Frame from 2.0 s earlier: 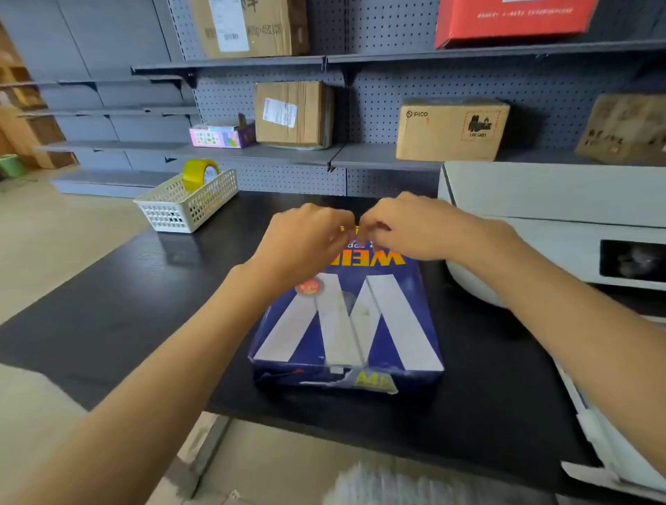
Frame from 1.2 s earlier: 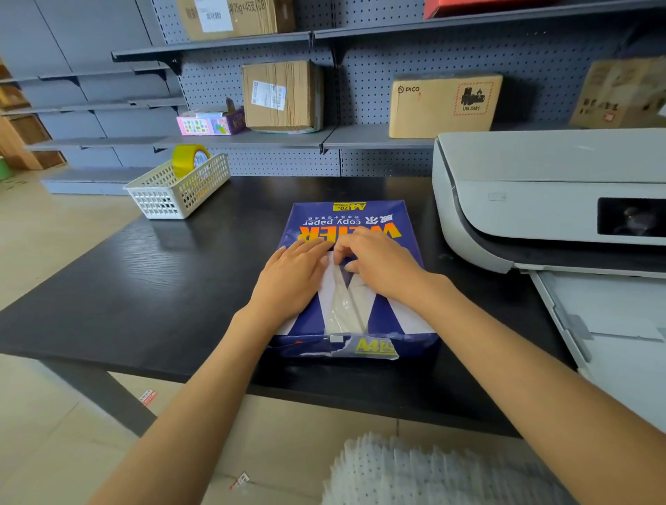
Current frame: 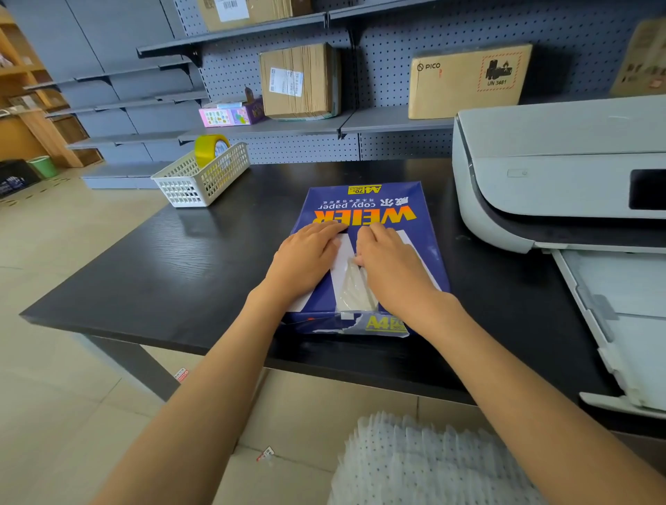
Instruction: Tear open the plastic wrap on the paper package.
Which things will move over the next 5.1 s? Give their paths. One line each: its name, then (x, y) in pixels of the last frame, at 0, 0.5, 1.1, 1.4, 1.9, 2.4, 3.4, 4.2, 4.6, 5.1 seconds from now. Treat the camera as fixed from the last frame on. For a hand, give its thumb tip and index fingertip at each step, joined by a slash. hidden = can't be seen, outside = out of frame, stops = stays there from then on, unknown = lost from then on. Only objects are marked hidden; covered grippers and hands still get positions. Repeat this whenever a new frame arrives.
clear plastic tape strip: (355, 287) (355, 288) (355, 290) (356, 292) (357, 291) (356, 293) (359, 299) (358, 309) (359, 324) (361, 338)
left hand: (335, 237)/(343, 223) (334, 237)/(343, 222) (335, 237)/(342, 222) (335, 237)/(342, 223) (335, 236)/(343, 222) (334, 235)/(343, 222) (336, 235)/(344, 226) (342, 251)/(363, 245) (343, 254)/(363, 245) (342, 264)/(362, 252)
right hand: (355, 254)/(358, 238) (362, 265)/(361, 251) (377, 288)/(364, 267) (375, 284)/(368, 276) (372, 299)/(367, 276) (378, 302)/(373, 286) (385, 303)/(386, 310) (385, 326)/(388, 338) (389, 352)/(385, 367) (403, 388)/(395, 413)

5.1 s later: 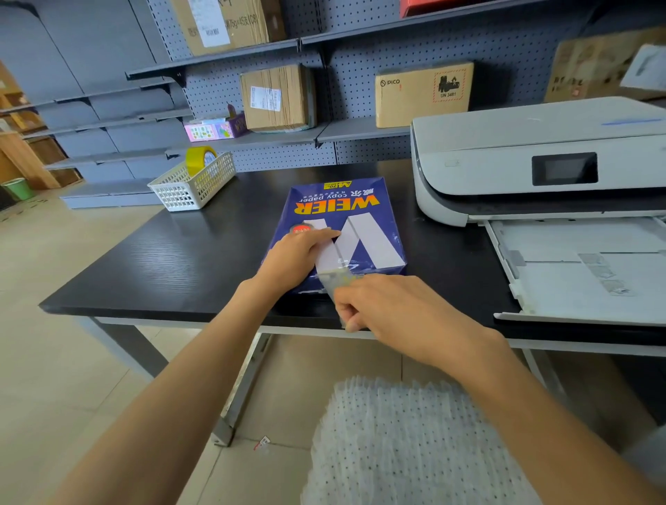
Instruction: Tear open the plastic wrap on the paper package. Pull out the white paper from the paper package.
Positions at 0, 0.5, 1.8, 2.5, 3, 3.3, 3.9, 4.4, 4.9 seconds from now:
clear plastic tape strip: (335, 285) (324, 311) (341, 330) stops
left hand: (320, 240)/(336, 231) (318, 241)/(334, 233) (317, 289)/(311, 258) (300, 256)/(295, 262) (299, 277)/(299, 269) (293, 276)/(297, 266) (268, 287)/(279, 267) (262, 297)/(279, 261) (305, 296)/(323, 285)
right hand: (366, 313)/(359, 324) (333, 340)/(336, 335) (336, 288)/(333, 257) (351, 254)/(347, 256) (333, 272)/(356, 261) (353, 273)/(360, 258) (400, 281)/(388, 261) (413, 287)/(399, 266) (355, 292)/(329, 282)

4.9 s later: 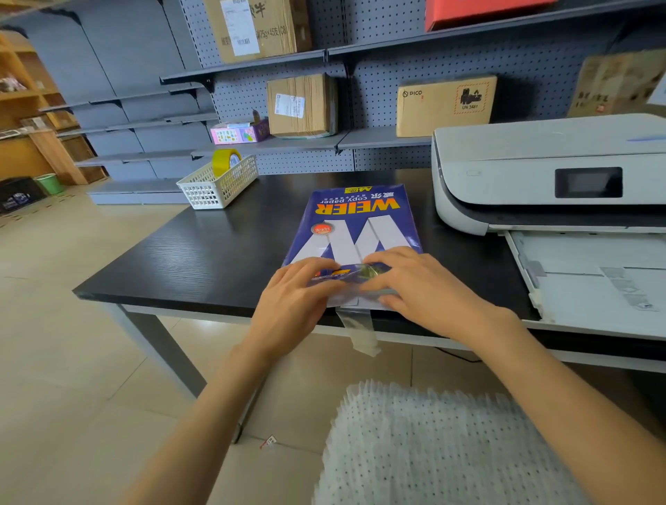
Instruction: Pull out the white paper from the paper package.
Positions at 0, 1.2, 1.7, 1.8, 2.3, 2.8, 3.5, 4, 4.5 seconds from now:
white paper sheet: hidden hidden hidden hidden hidden hidden (357, 270) (358, 269) (356, 287)
left hand: (326, 295)/(343, 285) (341, 273)/(347, 267) (341, 270)/(348, 265) (341, 270)/(347, 265) (342, 270)/(347, 264) (336, 268)/(346, 266) (339, 267)/(345, 266) (342, 263)/(342, 266) (338, 287)/(340, 290)
right hand: (375, 293)/(349, 282) (367, 268)/(366, 263) (366, 266)/(366, 261) (365, 265)/(364, 259) (367, 267)/(366, 260) (367, 264)/(365, 260) (368, 257)/(363, 256) (374, 257)/(371, 261) (377, 290)/(373, 288)

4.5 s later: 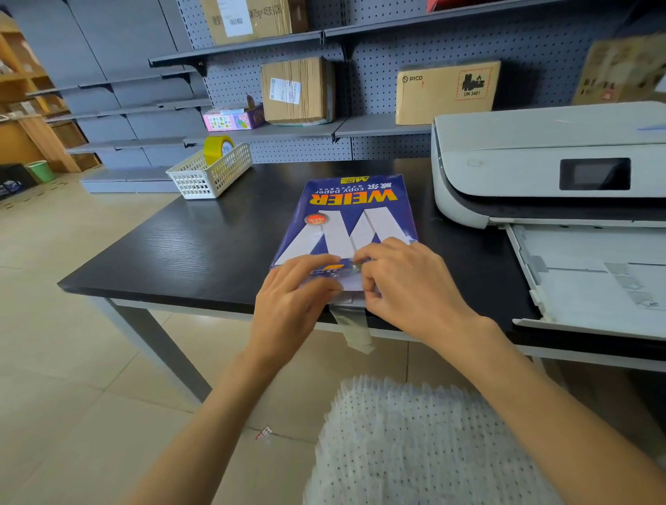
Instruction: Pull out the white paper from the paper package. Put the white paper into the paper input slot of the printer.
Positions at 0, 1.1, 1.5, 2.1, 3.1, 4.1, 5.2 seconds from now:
white paper sheet: (351, 283) (351, 295) (354, 314) (356, 354) (363, 384) (390, 440) outside
left hand: (331, 283)/(333, 286) (302, 283)/(274, 277) (302, 312)/(276, 303) (297, 334)/(291, 308) (299, 351)/(312, 328) (284, 388)/(306, 372) (610, 332)/(618, 312)
right hand: (372, 286)/(368, 284) (404, 280)/(434, 269) (411, 317)/(436, 290) (431, 374)/(438, 329) (427, 362)/(427, 306) (485, 412)/(478, 338) outside

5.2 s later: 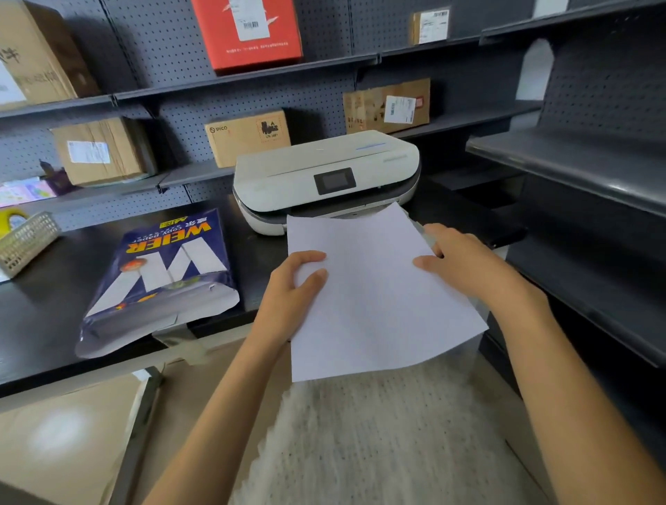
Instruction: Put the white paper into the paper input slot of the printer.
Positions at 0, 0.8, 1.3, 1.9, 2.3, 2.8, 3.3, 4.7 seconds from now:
white paper sheet: (373, 292) (408, 281) (405, 277) (395, 260) (391, 255) (379, 250) (376, 250) (376, 245)
left hand: (322, 271)/(326, 258) (354, 269)/(343, 257) (351, 263)/(337, 254) (344, 256)/(332, 243) (342, 256)/(331, 243) (332, 254)/(336, 242) (333, 248)/(333, 238) (327, 260)/(339, 253)
right hand: (414, 256)/(417, 235) (456, 232)/(454, 241) (459, 245)/(460, 252) (450, 233)/(449, 236) (445, 230)/(445, 230) (424, 223)/(426, 236) (410, 221)/(408, 218) (427, 224)/(417, 228)

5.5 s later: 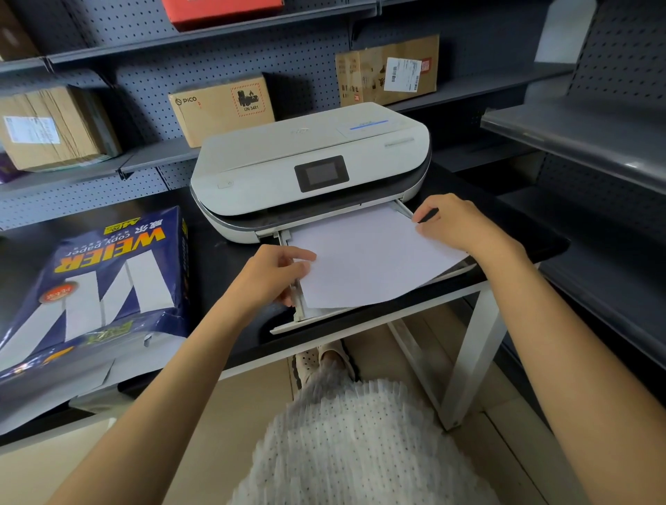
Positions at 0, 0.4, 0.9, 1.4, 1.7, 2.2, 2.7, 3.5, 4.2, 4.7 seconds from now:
left hand: (306, 264)/(318, 257) (304, 260)/(318, 257) (304, 260)/(316, 256) (303, 252)/(311, 245) (307, 253)/(310, 250) (335, 257)/(324, 261) (365, 284)/(346, 287) (366, 294)/(342, 287) (347, 271)/(335, 276) (297, 267)/(287, 240)
right hand: (418, 223)/(413, 219) (417, 222)/(408, 218) (425, 220)/(414, 212) (418, 218)/(406, 211) (418, 219)/(406, 211) (387, 251)/(392, 217) (372, 291)/(361, 259) (375, 289)/(370, 274) (368, 279)/(368, 262) (404, 240)/(412, 232)

